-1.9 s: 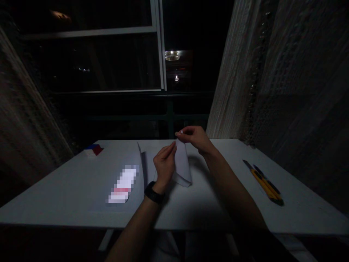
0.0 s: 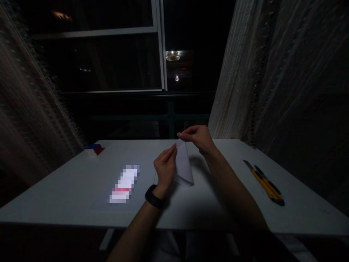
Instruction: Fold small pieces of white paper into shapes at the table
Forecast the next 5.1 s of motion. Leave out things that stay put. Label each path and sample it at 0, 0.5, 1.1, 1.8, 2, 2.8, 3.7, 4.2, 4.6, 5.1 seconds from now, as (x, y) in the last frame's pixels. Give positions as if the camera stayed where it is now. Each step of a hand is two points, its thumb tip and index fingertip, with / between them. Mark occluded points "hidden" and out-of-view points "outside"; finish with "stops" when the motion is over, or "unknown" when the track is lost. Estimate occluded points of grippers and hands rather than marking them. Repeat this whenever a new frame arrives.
folded white paper sheet: (183, 164) (183, 165) (183, 165) (183, 166) (183, 165) (185, 167) (186, 173) (186, 174) (186, 175) (186, 177)

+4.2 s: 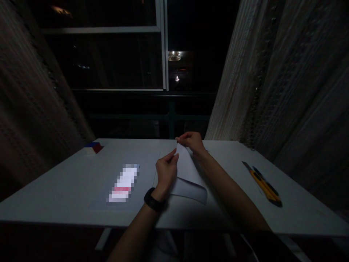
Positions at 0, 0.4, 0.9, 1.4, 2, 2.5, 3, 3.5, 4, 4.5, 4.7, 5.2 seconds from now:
folded white paper sheet: (187, 174) (187, 175) (187, 177) (187, 177) (186, 178) (188, 180) (189, 182) (190, 183) (192, 186) (189, 187) (189, 187) (194, 189)
left hand: (178, 155)/(176, 149) (178, 155)/(176, 149) (179, 157)/(178, 152) (178, 158)/(176, 152) (180, 157)/(179, 154) (182, 159)/(182, 162) (183, 162)/(182, 168) (183, 164)/(181, 169) (179, 160)/(179, 163) (175, 159)/(176, 159) (171, 156)/(172, 156) (180, 163)/(180, 165)
right hand: (175, 138)/(179, 140) (176, 138)/(179, 140) (179, 138)/(182, 143) (179, 141)/(182, 146) (180, 149)/(184, 154) (182, 152)/(186, 158) (185, 157)/(190, 164) (185, 160)/(190, 167) (182, 166)/(185, 171) (180, 168)/(182, 171) (180, 168)/(183, 173) (182, 170)/(185, 174)

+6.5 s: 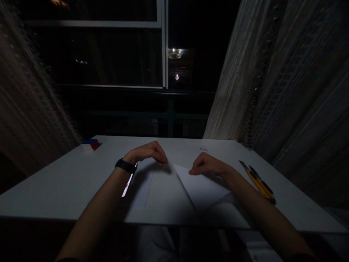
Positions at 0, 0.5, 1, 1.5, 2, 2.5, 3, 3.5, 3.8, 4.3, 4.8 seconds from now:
folded white paper sheet: (202, 189) (190, 178) (186, 172) (185, 173) (184, 174) (182, 173) (181, 173) (182, 172) (182, 172) (181, 171) (180, 170)
left hand: (167, 162)/(169, 163) (180, 151)/(180, 159) (180, 154)/(182, 149) (177, 157)/(177, 150) (177, 157)/(176, 153) (175, 157)/(174, 153) (173, 157)/(173, 153) (173, 155)/(172, 152) (173, 155)/(172, 152) stops
right hand: (191, 175)/(196, 177) (185, 158)/(187, 163) (187, 151)/(188, 157) (187, 152)/(186, 157) (186, 154)/(186, 160) (186, 155)/(185, 162) (184, 157)/(185, 166) stops

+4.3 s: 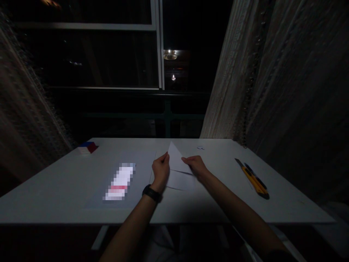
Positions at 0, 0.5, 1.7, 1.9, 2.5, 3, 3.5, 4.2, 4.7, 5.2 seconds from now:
folded white paper sheet: (179, 171) (178, 170) (177, 169) (176, 173) (175, 179) (175, 180) (174, 179) (173, 177) (177, 179) (173, 176)
left hand: (169, 156)/(168, 152) (168, 155)/(167, 152) (171, 154)/(171, 156) (171, 154)/(172, 158) (170, 153)/(170, 156) (169, 152)/(169, 155) (166, 152)/(166, 154) (165, 152)/(165, 155) (176, 158)/(175, 161) (170, 157)/(167, 157)
right hand: (181, 158)/(184, 166) (181, 160)/(184, 166) (183, 162)/(187, 168) (182, 165)/(186, 171) (181, 170)/(187, 176) (181, 172)/(187, 176) (183, 171)/(190, 174) (185, 165)/(190, 172) (180, 165)/(179, 166) (184, 168)/(184, 169)

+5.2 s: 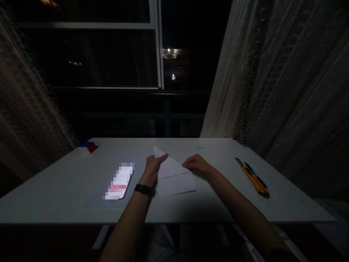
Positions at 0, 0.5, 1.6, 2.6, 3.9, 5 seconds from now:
folded white paper sheet: (172, 175) (174, 176) (177, 186) (168, 210) (175, 180) (200, 185)
left hand: (169, 156)/(166, 157) (170, 156)/(168, 156) (184, 175)/(182, 173) (182, 196)/(180, 188) (166, 152)/(168, 155) (182, 167)/(179, 169)
right hand: (183, 167)/(183, 168) (192, 163)/(192, 167) (188, 173)/(182, 158) (195, 179)/(179, 167) (181, 171)/(187, 174) (194, 171)/(195, 172)

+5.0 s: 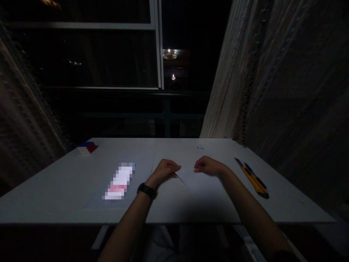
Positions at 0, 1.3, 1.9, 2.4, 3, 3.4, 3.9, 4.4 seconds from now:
folded white paper sheet: (200, 186) (200, 190) (201, 190) (208, 188) (202, 189) (201, 185) (200, 182) (195, 186)
left hand: (182, 167)/(179, 170) (185, 174)/(182, 174) (185, 174)/(180, 174) (183, 171)/(179, 173) (185, 171)/(179, 174) (181, 169)/(175, 172) (180, 168)/(174, 172) (186, 178)/(181, 181)
right hand: (194, 172)/(195, 172) (189, 178)/(190, 176) (191, 177)/(191, 175) (198, 173)/(199, 173) (192, 174)/(193, 174) (204, 169)/(205, 170) (205, 166)/(209, 168) (200, 169)/(202, 169)

